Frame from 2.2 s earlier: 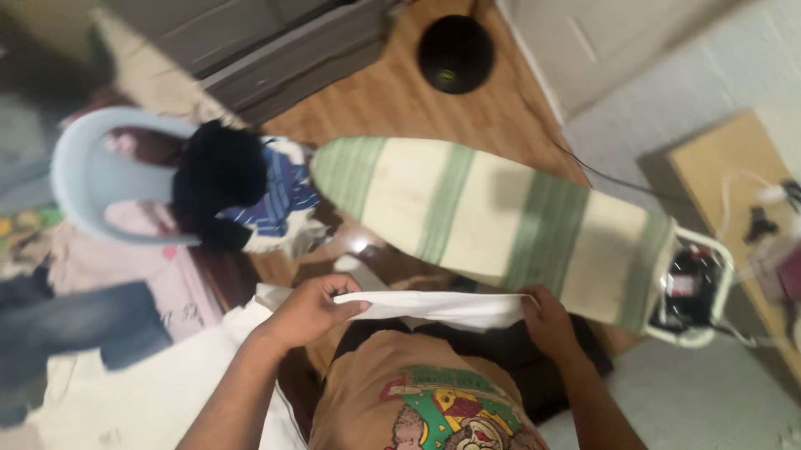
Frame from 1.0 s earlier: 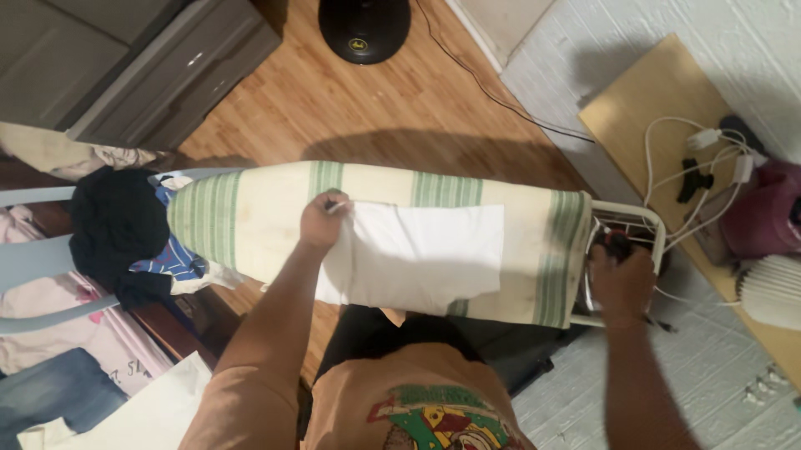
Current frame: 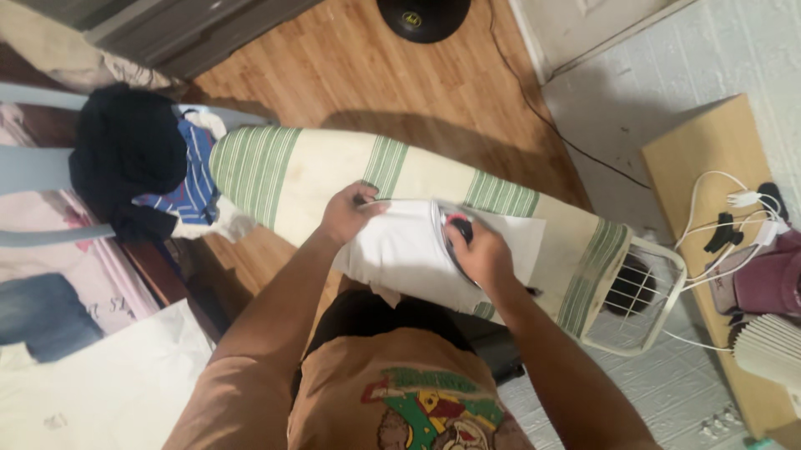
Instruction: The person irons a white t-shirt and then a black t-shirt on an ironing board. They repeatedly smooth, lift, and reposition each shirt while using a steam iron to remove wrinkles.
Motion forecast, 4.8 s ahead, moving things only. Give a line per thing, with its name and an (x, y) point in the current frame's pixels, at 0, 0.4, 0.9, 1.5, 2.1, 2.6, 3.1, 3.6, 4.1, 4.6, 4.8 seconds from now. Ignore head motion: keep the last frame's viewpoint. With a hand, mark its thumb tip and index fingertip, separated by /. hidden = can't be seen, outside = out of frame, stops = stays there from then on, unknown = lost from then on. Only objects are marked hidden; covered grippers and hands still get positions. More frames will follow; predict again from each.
white t-shirt: (419, 250) (425, 252) (432, 245) (425, 246) (417, 247) (423, 247) (458, 237) (390, 247) (424, 251) (399, 259) (411, 255)
steam iron: (463, 241) (469, 267) (488, 235) (491, 241) (457, 259) (486, 256) (387, 228) (413, 240) (517, 255) (427, 229) (451, 241)
left hand: (382, 208)/(375, 197) (369, 206)/(366, 207) (374, 207)/(364, 207) (363, 200)/(355, 207) (356, 206)/(356, 206) (361, 208)/(359, 209) (350, 213)/(338, 202) (341, 211)/(341, 203) (345, 211)/(341, 209) (354, 228)/(341, 217) (359, 221)/(352, 215)
right hand: (448, 230)/(465, 232) (455, 258)/(462, 258) (483, 220)/(495, 219) (476, 239)/(491, 236) (445, 246)/(457, 246) (476, 259)/(486, 252) (363, 234)/(387, 229) (396, 243)/(418, 236) (507, 242)/(515, 238) (404, 222)/(427, 226) (428, 237)/(447, 238)

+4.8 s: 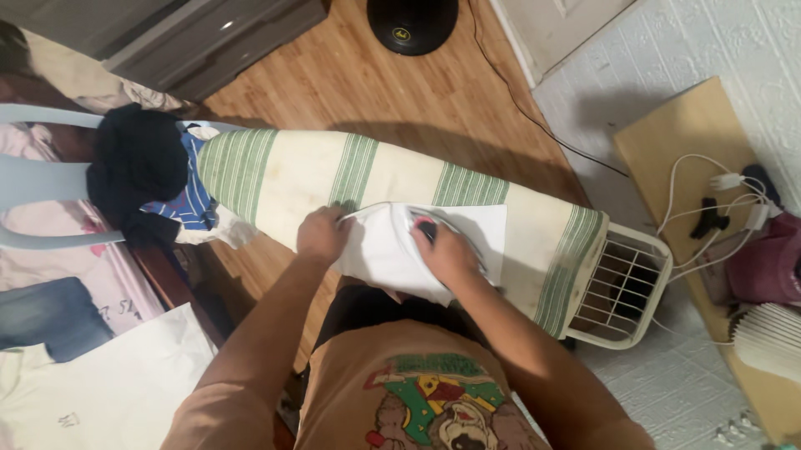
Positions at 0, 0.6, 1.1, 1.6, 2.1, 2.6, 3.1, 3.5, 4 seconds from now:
white t-shirt: (400, 254) (551, 328) (570, 411) outside outside outside outside outside outside
steam iron: (438, 238) (583, 284) (615, 303) (622, 300) hidden hidden hidden hidden hidden
left hand: (349, 220)/(342, 215) (404, 271)/(396, 267) (387, 279)/(388, 277) (217, 396)/(226, 405) outside outside outside outside outside
right hand: (414, 232)/(435, 236) (589, 254)/(592, 264) (630, 270)/(632, 283) (644, 250)/(666, 257) (180, 329)/(123, 314) (117, 322)/(97, 326) (155, 333)/(149, 329) (50, 367)/(51, 351) (139, 315)/(134, 309)

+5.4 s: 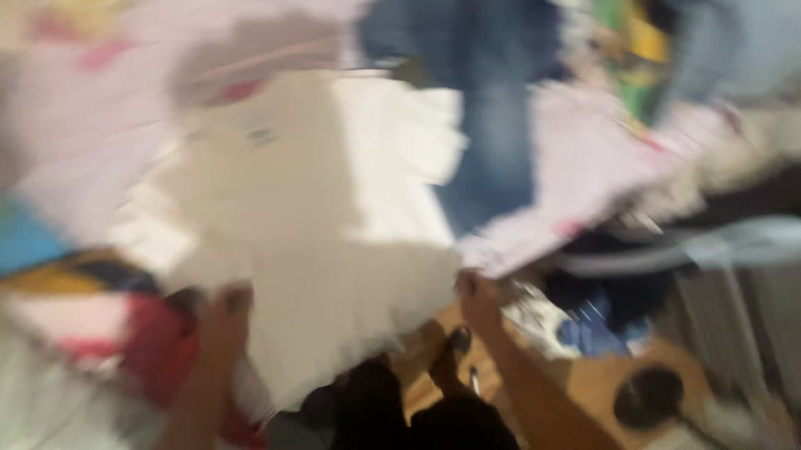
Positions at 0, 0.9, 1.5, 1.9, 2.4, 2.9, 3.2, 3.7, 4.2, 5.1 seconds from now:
white t-shirt: (307, 231) outside stops
black t-shirt: (601, 285) (591, 277) outside outside outside outside outside outside outside outside
left hand: (246, 292)/(242, 292) (493, 377)/(494, 368) outside outside outside outside outside outside outside outside
right hand: (462, 274)/(466, 276) (580, 311)/(588, 306) outside outside outside outside outside outside outside outside

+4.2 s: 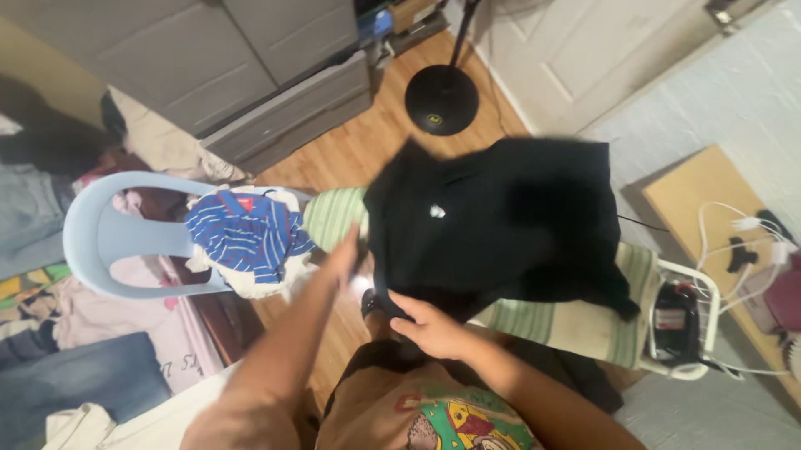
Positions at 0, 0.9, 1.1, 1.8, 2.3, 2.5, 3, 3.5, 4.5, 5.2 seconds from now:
black t-shirt: (501, 228) (473, 257) (465, 254) (499, 211) (474, 268) (469, 273) (471, 267) (497, 222) (465, 263) (447, 254)
steam iron: (676, 321) (676, 321) (676, 321) (676, 321) (676, 321) (676, 321) (676, 321) (676, 321) (682, 314) (595, 337)
left hand: (353, 224)/(372, 244) (378, 336)/(378, 338) (347, 301)/(362, 304) (353, 167)/(360, 166) (333, 286)/(333, 288) (328, 306)/(323, 311) (339, 293)/(323, 297) (335, 198)/(334, 189) (315, 284)/(302, 286) (306, 255)/(295, 261)
right hand: (388, 320)/(382, 286) (581, 303)/(596, 309) (581, 296)/(582, 295) (670, 271)/(675, 247) (609, 347)/(613, 339) (602, 356)/(608, 356) (620, 330)/(611, 320) (708, 263)/(700, 246) (663, 319)/(700, 322) (592, 338)/(597, 339)

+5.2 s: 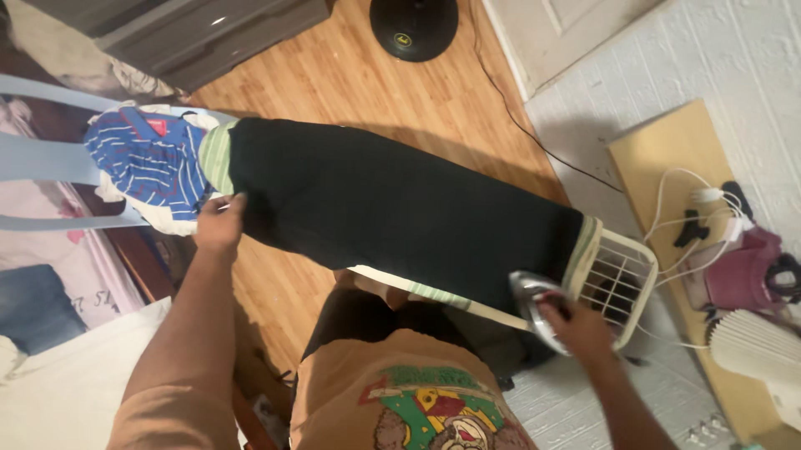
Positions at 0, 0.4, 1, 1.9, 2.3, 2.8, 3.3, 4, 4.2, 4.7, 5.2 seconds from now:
black t-shirt: (400, 210) (400, 201) (415, 208) (427, 208) (427, 212) (413, 211) (399, 220) (392, 211) (395, 209) (412, 199) (419, 196)
steam iron: (544, 309) (478, 273) (371, 229) (305, 180) (292, 175) (455, 237) (536, 299) (427, 269) (436, 276) (363, 232) (384, 219)
left hand: (243, 200)/(233, 205) (248, 175)/(240, 177) (259, 163)/(265, 161) (268, 175)/(263, 158) (269, 219)/(263, 207) (281, 237)/(264, 234) (353, 262)/(358, 273) (334, 263)/(322, 267) (330, 265)/(318, 268) (254, 183)/(230, 172) (271, 157)/(279, 153)
right hand: (544, 308)/(550, 308) (463, 281)/(483, 279) (351, 239)/(382, 239) (280, 195)/(311, 188) (260, 182)/(295, 176) (454, 231)/(474, 243) (540, 282)/(549, 291) (407, 274)/(433, 269) (426, 277)/(444, 273) (352, 245)/(377, 239) (380, 224)/(403, 224)

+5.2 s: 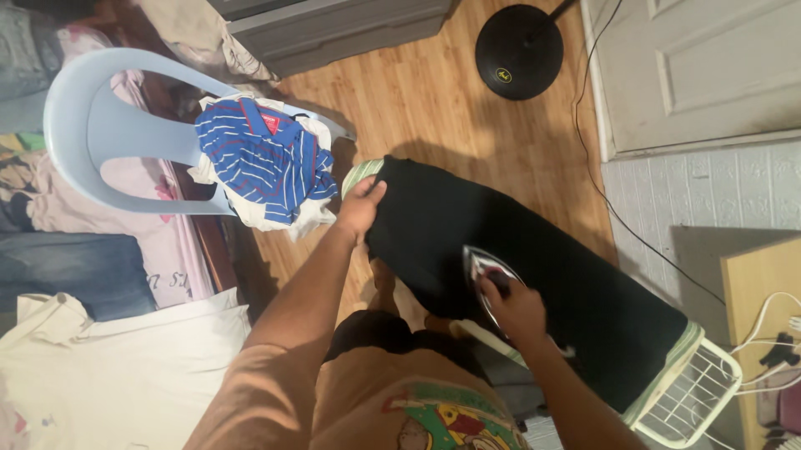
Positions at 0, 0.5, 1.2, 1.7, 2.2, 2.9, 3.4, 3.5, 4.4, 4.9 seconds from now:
black t-shirt: (526, 262) (536, 276) (517, 276) (518, 282) (518, 282) (530, 289) (529, 272) stops
steam iron: (496, 284) (414, 209) (483, 242) (647, 381) (610, 363) (508, 328) (508, 307) (497, 291) (492, 237) (645, 374)
left hand: (384, 184)/(389, 180) (375, 210)/(367, 205) (340, 229)/(331, 220) (415, 251)/(412, 237) (442, 294)/(442, 278) (422, 315)/(424, 312) (369, 219)/(354, 200) (376, 205)/(357, 191) (372, 232)/(361, 230) (397, 243)/(394, 250)
right hand: (484, 283)/(500, 285) (388, 209)/(410, 204) (459, 237)/(479, 244) (670, 365)/(657, 379) (618, 357)/(617, 361) (484, 332)/(503, 330) (498, 306)/(514, 309) (486, 294)/(501, 294) (483, 229)/(498, 236) (677, 361)/(663, 375)

